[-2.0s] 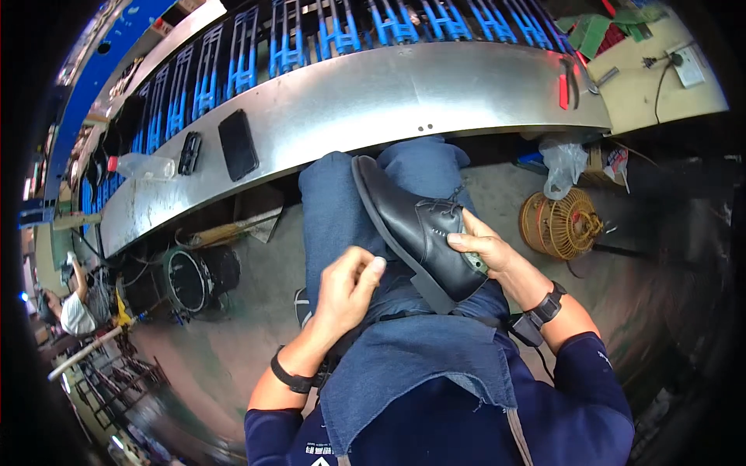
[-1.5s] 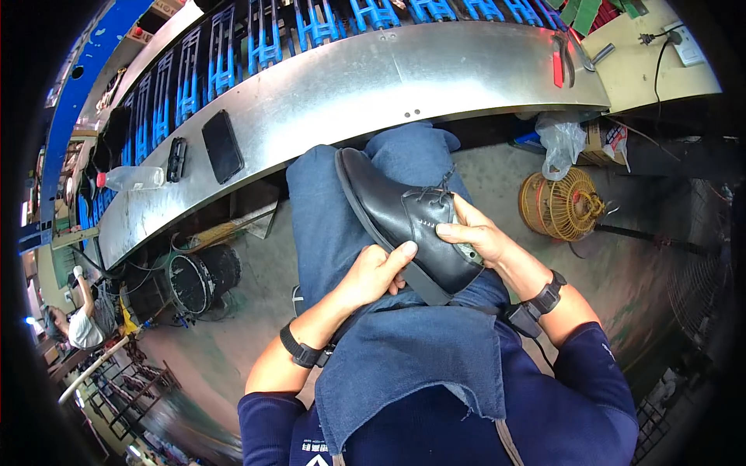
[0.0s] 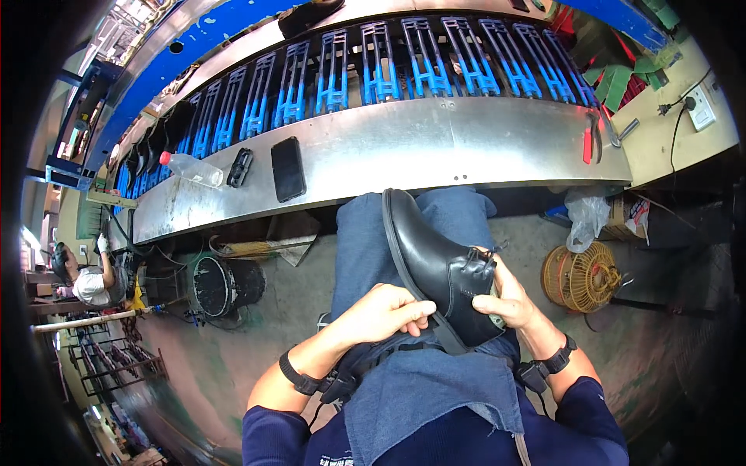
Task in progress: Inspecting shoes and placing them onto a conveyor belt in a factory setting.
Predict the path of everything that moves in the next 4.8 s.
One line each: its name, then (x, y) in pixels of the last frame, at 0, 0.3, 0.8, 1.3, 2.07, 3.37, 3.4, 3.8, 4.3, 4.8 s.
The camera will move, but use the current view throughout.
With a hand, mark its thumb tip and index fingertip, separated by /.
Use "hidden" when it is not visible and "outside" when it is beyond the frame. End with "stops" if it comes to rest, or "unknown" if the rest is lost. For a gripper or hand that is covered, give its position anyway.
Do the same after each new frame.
black leather lace-up shoe: (441, 271) (435, 276) (372, 276) (297, 324) (412, 291) (462, 237) (463, 237) (459, 265) (426, 330) (428, 324)
left hand: (430, 304)/(424, 319) (430, 299)/(413, 326) (320, 259)/(376, 250) (269, 311)/(296, 284) (390, 319)/(404, 318) (455, 293)/(449, 255) (455, 292)/(449, 254) (429, 310)/(421, 257) (404, 348)/(423, 337) (432, 376)/(397, 334)
right hand: (475, 306)/(469, 252) (464, 309)/(464, 254) (386, 289)/(388, 209) (233, 415)/(165, 395) (497, 255)/(468, 234) (283, 442)/(224, 436) (290, 437)/(230, 426) (572, 190)/(517, 181) (487, 284)/(454, 300) (534, 282)/(480, 274)

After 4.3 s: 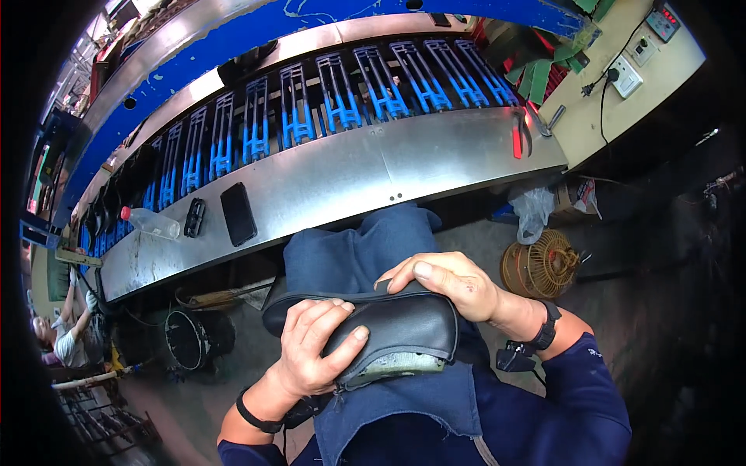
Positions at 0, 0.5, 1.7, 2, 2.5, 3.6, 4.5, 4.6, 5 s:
black leather lace-up shoe: (379, 332) (377, 324) hidden hidden hidden hidden (241, 116) stops
black rubber sole: outside outside outside outside outside (134, 302) hidden hidden (321, 282)
left hand: (356, 346)/(367, 330) (387, 368)/(339, 326) (280, 133)/(273, 111) (382, 175)/(384, 150) (394, 167)/(391, 145) (165, 382)/(154, 346) unknown
right hand: (415, 270)/(391, 293) (449, 254)/(401, 258) (480, 104)/(480, 100) (509, 90)/(518, 90) (482, 84)/(496, 84) (455, 176)/(468, 150) (471, 161)/(482, 145) (472, 166)/(487, 148) (467, 181)/(482, 166)

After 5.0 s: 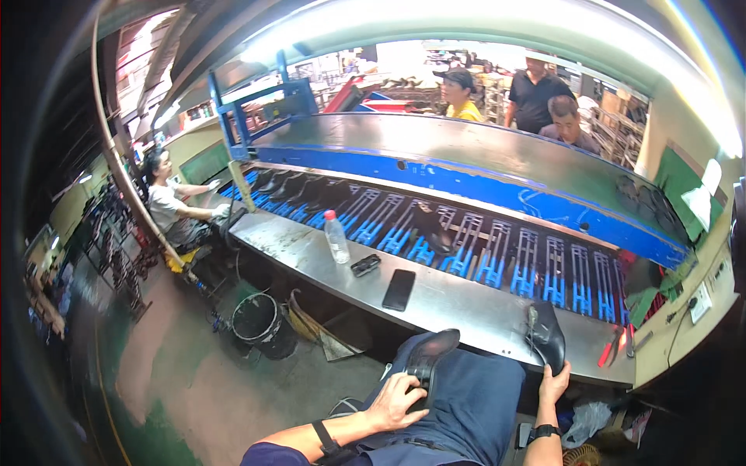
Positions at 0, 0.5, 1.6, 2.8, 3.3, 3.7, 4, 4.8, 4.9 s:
black leather shoe upper on a last: (544, 336) (546, 337) (514, 431) (464, 414) (471, 405) stops
black rubber sole: (429, 359) (416, 375) (407, 381) (436, 385) (439, 393) (439, 393) (440, 393) (450, 389) (451, 388)
left hand: (424, 409)/(421, 391) (427, 423)/(429, 407) (407, 322)/(431, 320) (449, 327)/(484, 351) (462, 347)/(489, 364) (466, 354)/(492, 366) (467, 355)/(493, 366) (479, 397)/(491, 352) (481, 395)/(491, 349)
right hand: (549, 368)/(565, 361) (549, 372)/(568, 360) (540, 417)/(509, 413) (492, 412)/(464, 400) (493, 415)/(467, 403) (493, 415)/(467, 408) (494, 414)/(468, 408) stops

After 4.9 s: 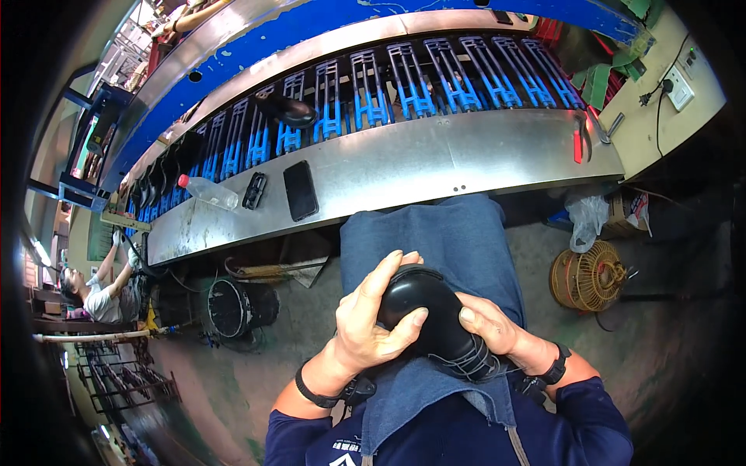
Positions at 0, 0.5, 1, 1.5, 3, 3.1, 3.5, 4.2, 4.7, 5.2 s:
black leather shoe upper on a last: (429, 324) (479, 286) (482, 289) (385, 286) (429, 329) (431, 328) (419, 313) (432, 213) (437, 214) (437, 204)
black rubber sole: (402, 277) (440, 248) (459, 244) (399, 229) (422, 283) (424, 278) (409, 263) (443, 280) (445, 257) (438, 221)
left hand: (424, 309)/(396, 247) (457, 289)/(428, 218) (454, 284)/(442, 227) (365, 260)/(385, 234) (399, 273)/(366, 212) (400, 273)/(369, 210) (370, 249)/(385, 221) (380, 258)/(386, 233) (443, 268)/(433, 239) (441, 227)/(425, 208)
right hand: (460, 311)/(436, 308) (502, 259)/(459, 268) (508, 259)/(463, 262) (414, 319)/(422, 281) (428, 312)/(410, 244) (434, 307)/(411, 246) (434, 314)/(434, 265) (419, 241)/(426, 178) (458, 213)/(457, 190) (450, 236)/(453, 212)

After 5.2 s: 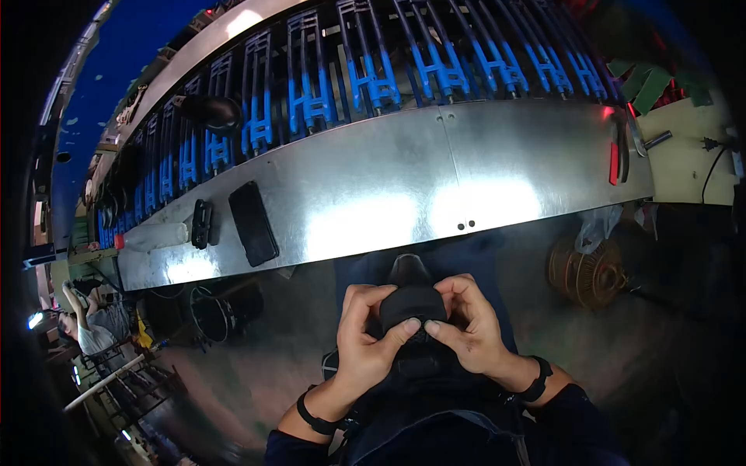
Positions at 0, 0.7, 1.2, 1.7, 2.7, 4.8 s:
black leather shoe upper on a last: (410, 280) (413, 399) outside (461, 412) (458, 414) (449, 388)
black rubber sole: (411, 308) (419, 348) (462, 415) (430, 369) (423, 374) (433, 270)
left hand: (415, 321)/(393, 292) (435, 368)/(392, 316) (445, 394)/(488, 376) (456, 373)/(440, 389) (445, 399)/(430, 405) (442, 321)/(408, 270)
right hand: (426, 326)/(433, 289) (425, 323)/(412, 320) (508, 377)/(493, 329) (479, 372)/(474, 326) (483, 390)/(477, 329) (443, 316)/(439, 261)

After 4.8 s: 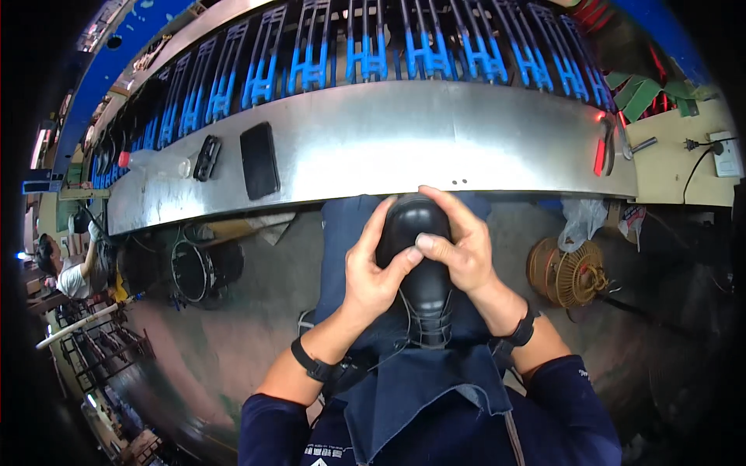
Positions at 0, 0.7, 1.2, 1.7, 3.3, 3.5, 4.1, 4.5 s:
black leather shoe upper on a last: (422, 268) (541, 353) (518, 262) (538, 284) (304, 24) stops
black rubber sole: (414, 199) (525, 253) (502, 253) (523, 253) hidden hidden hidden hidden
left hand: (418, 251)/(391, 199) (412, 296)/(424, 298) (449, 313)/(465, 261) (475, 322)/(467, 268) (468, 121)/(466, 94) (496, 172)/(506, 146) (493, 155)/(495, 131) (495, 143)/(498, 120)
right hand: (420, 241)/(421, 193) (575, 264)/(544, 245) (531, 247)/(506, 250) (551, 240)/(518, 245) (481, 115)/(494, 95) (481, 115)/(493, 96) unknown

